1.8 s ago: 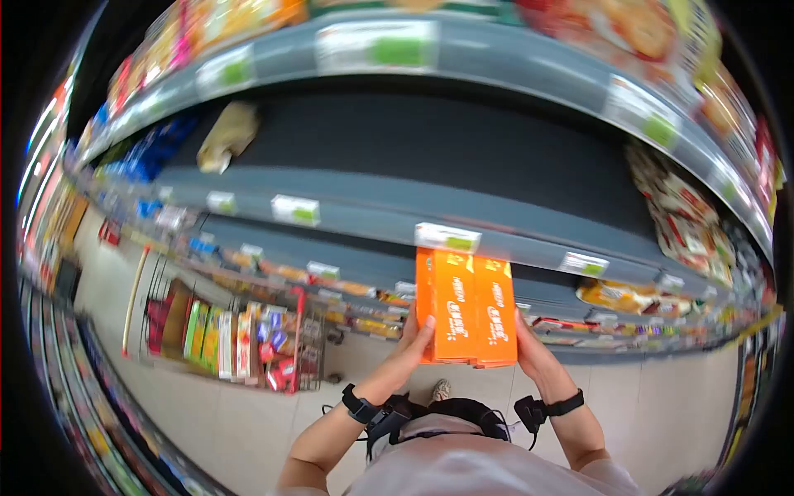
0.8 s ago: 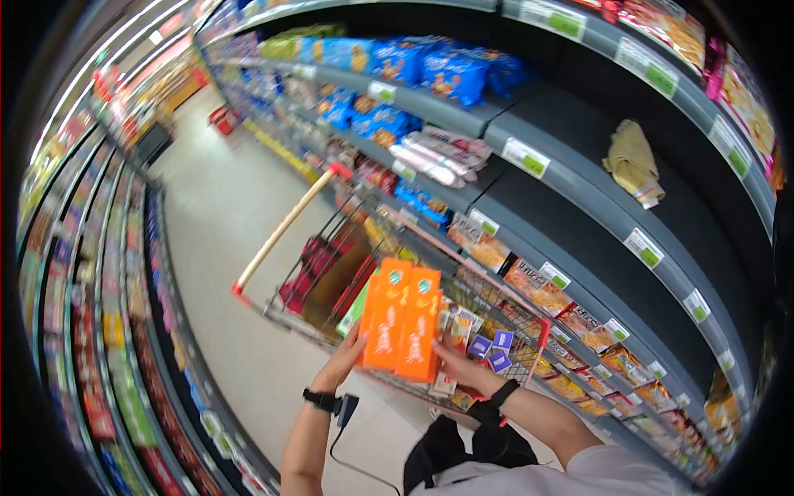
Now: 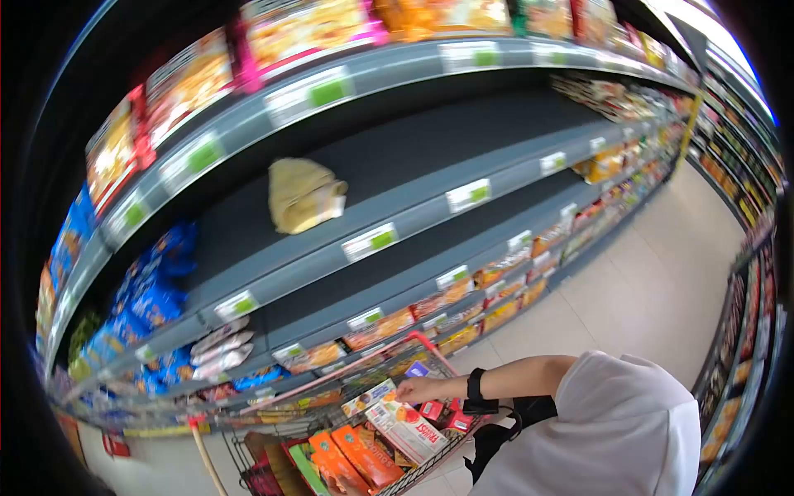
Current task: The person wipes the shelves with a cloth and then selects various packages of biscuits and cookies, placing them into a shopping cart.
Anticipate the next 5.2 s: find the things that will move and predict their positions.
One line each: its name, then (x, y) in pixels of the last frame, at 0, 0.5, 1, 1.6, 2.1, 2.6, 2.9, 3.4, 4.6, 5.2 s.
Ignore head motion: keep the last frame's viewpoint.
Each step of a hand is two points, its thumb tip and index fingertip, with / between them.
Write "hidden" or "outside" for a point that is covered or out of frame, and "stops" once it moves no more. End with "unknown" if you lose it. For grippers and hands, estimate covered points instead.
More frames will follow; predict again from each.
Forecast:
stack of orange biscuit boxes: (354, 459) (372, 445) (391, 429) (403, 456) (406, 460) (421, 462) (439, 453) hidden (584, 352) (615, 305)
shopping cart with red trim: (347, 440) (381, 397) (359, 413) (355, 431) (362, 440) (372, 441) (391, 438) (431, 390) (509, 371) (550, 347)
left hand: (340, 476)/(330, 471) (470, 394)/(459, 392) (488, 392)/(466, 393) (507, 398)/(470, 411) (513, 407)/(480, 408) (523, 411)/(495, 416) (524, 404)/(498, 415) (525, 385)/(507, 388) (602, 335)/(595, 340) (635, 312)/(634, 320)
right hand: (396, 400)/(398, 399) (527, 310)/(521, 314) (632, 250)/(627, 254) (606, 252)/(601, 254) (602, 269)/(596, 273) (610, 272)/(604, 275) (616, 275)/(610, 279) (649, 293)/(644, 296) (670, 148)/(665, 146) (636, 117)/(630, 97)

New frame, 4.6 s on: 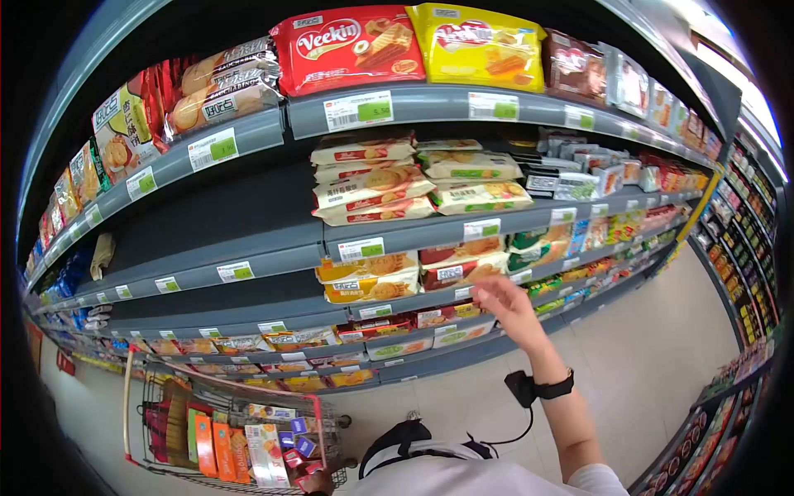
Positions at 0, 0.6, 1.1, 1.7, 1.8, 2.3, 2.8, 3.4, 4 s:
stack of orange biscuit boxes: (221, 450) (251, 443) stops
shopping cart with red trim: (230, 428) (254, 437) (261, 434) stops
small stack of cream and red biscuit packs: (372, 195) (367, 197) (372, 195) (367, 189) (362, 192) (293, 422) (349, 446) stops
large stack of cream and red biscuit packs: (362, 151) (362, 151) (362, 151) (362, 151) (362, 151) (362, 151) (362, 151) (363, 175) (362, 181)
left hand: (322, 463)/(322, 462) (375, 470)/(366, 477) (327, 245)/(302, 233) (340, 185)/(314, 188) (337, 202)/(294, 191) (283, 442)/(284, 436) (308, 430)/(273, 430) (296, 164)/(306, 162) (320, 140)/(326, 152)
right hand: (481, 294)/(476, 284) (415, 211)/(406, 170) (424, 188)/(422, 178) (423, 206)/(415, 175) (420, 204)/(416, 175) (336, 390)/(300, 383) (333, 358)/(309, 341) (412, 127)/(417, 123) (398, 158)/(390, 146)

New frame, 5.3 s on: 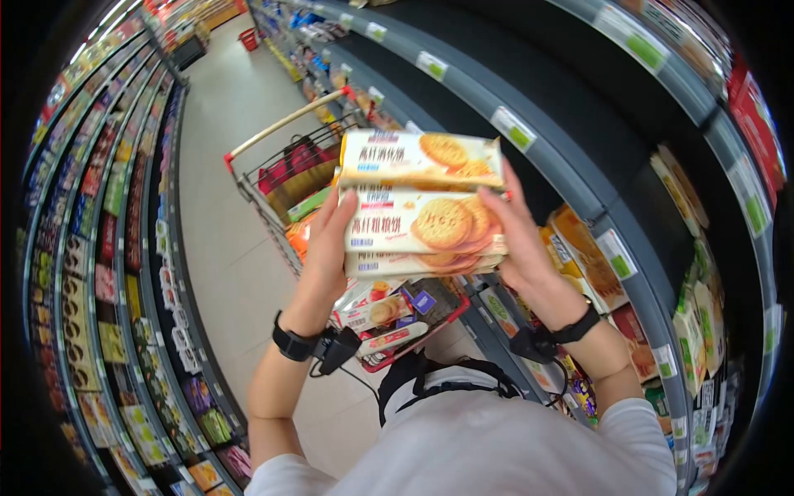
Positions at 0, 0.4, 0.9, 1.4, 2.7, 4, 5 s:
large stack of cream and red biscuit packs: (422, 208) (361, 281) (354, 279) stops
stack of cream and green biscuit packs: (695, 325) (695, 325) (695, 325) (695, 325) (695, 322) (389, 316) hidden
left hand: (353, 195)/(364, 184) (323, 282)/(327, 276) (331, 294)/(306, 285) (525, 288)/(519, 246) (681, 336)/(716, 282) (391, 348)/(352, 315) (620, 335)/(646, 304)
right hand: (485, 190)/(494, 162) (377, 251)/(384, 237) (403, 245)/(406, 238) (610, 283)/(606, 254) (689, 367)/(726, 353) (422, 325)/(412, 294) (693, 337)/(703, 326)

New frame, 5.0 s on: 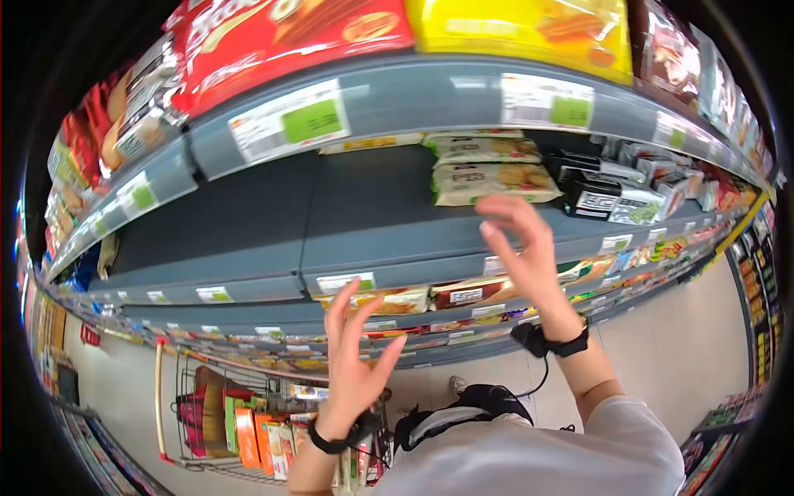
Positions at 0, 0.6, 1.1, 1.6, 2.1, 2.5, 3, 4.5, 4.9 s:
stack of cream and green biscuit packs: (488, 167) (485, 169) (489, 182) (472, 200) (457, 201) (470, 197) (474, 195) (512, 193) (500, 193)
left hand: (400, 340)/(383, 301) (501, 157)/(477, 132) (514, 159)/(506, 120) (501, 183)/(494, 140) (452, 168)/(434, 142) (473, 163)/(448, 140) (474, 161)/(460, 132) (526, 198)/(517, 131) (438, 162)/(446, 173)
right hand: (480, 237)/(478, 215) (513, 210)/(512, 170) (517, 207)/(520, 175) (521, 226)/(507, 180) (511, 243)/(492, 181) (523, 228)/(514, 204) (531, 228)/(522, 206) (535, 229)/(586, 164) (556, 196)/(561, 164)

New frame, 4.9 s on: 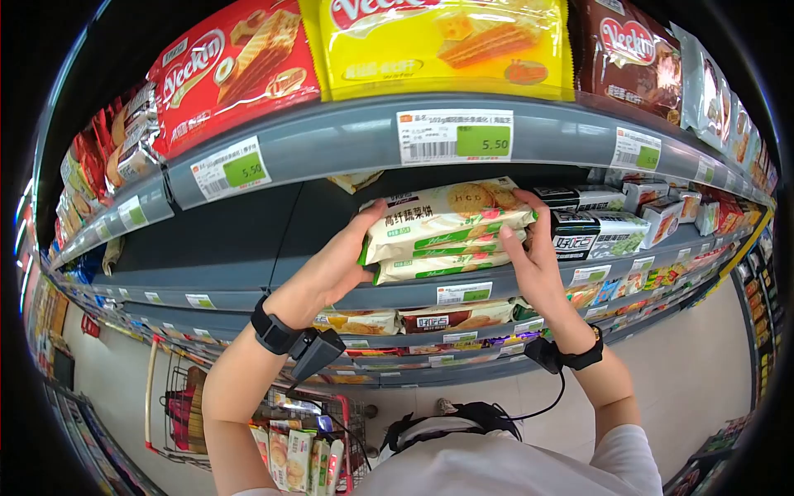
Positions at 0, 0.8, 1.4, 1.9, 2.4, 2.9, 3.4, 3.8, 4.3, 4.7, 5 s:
stack of cream and green biscuit packs: (447, 229) (258, 437) (237, 446) (229, 446) stops
pair of cream and yellow biscuit packs: (356, 182) (356, 182) (356, 182) (356, 182) (356, 182) (344, 177) (303, 205) (228, 326) (245, 467) (248, 455) (254, 450)
left hand: (376, 201)/(396, 209) (230, 458)/(244, 451) (233, 467)/(227, 467) (209, 428)/(197, 430) (258, 301)/(240, 270) (298, 254)/(282, 233) (304, 258)/(282, 237) (239, 362)/(273, 329) (264, 462)/(254, 457) (271, 467)/(237, 452) (281, 453)/(249, 448)
right hand: (504, 233)/(515, 198) (263, 422)/(251, 395) (244, 440)/(234, 425) (255, 418)/(249, 413) (287, 295)/(285, 261) (342, 198)/(361, 169) (334, 199)/(340, 193) (324, 371)/(280, 336) (311, 429)/(283, 403) (319, 428)/(303, 405) (375, 411)/(373, 381)

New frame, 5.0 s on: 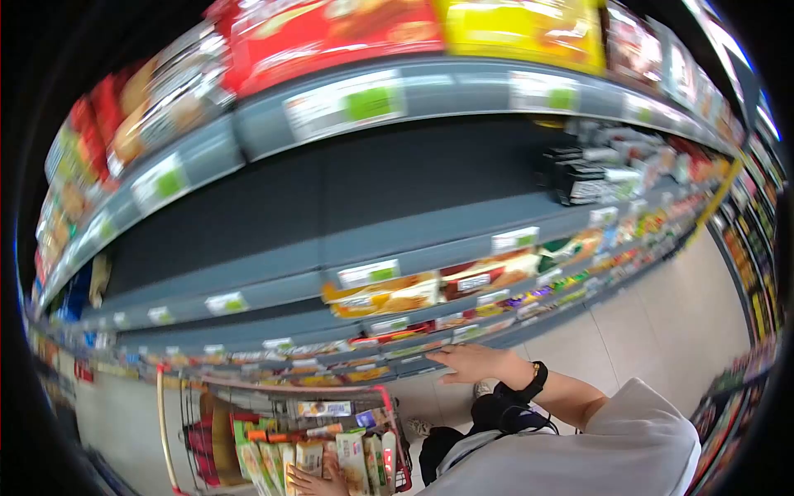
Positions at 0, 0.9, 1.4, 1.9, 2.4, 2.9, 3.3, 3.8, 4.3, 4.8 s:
shopping cart with red trim: (283, 436) (291, 438) (298, 441) (314, 437) (336, 438) stops
small stack of cream and red biscuit packs: (388, 459) (414, 461) (434, 459) (484, 427) stops
stack of cream and green biscuit packs: (361, 463) (370, 465) (382, 464) (439, 433) stops
stack of cream and green biscuit packs: (263, 469) (290, 477) (303, 479) (348, 468) stops
pair of cream and yellow biscuit packs: (309, 465) (320, 473) (321, 474) (366, 455) stops
stack of dark green and white cracker packs: (593, 176) (593, 176) (593, 176) (590, 178) (577, 181) (588, 172) (586, 273) (488, 389) (408, 426) (384, 438)
left hand: (333, 461)/(297, 466) (423, 451)/(395, 449) (427, 444)/(398, 451) (443, 437)/(408, 447) (553, 320)/(527, 303) (602, 221)/(569, 170) (605, 293)/(555, 268) (544, 389)/(487, 392) (446, 450)/(394, 443) (415, 449)/(370, 452)
right hand: (441, 381)/(430, 353) (670, 317)/(667, 319) (652, 269)/(649, 260) (629, 196)/(625, 153) (615, 195)/(596, 145) (627, 188)/(623, 140) (644, 258)/(645, 203) (522, 393)/(484, 376) (501, 415)/(470, 403) (501, 393)/(477, 384)

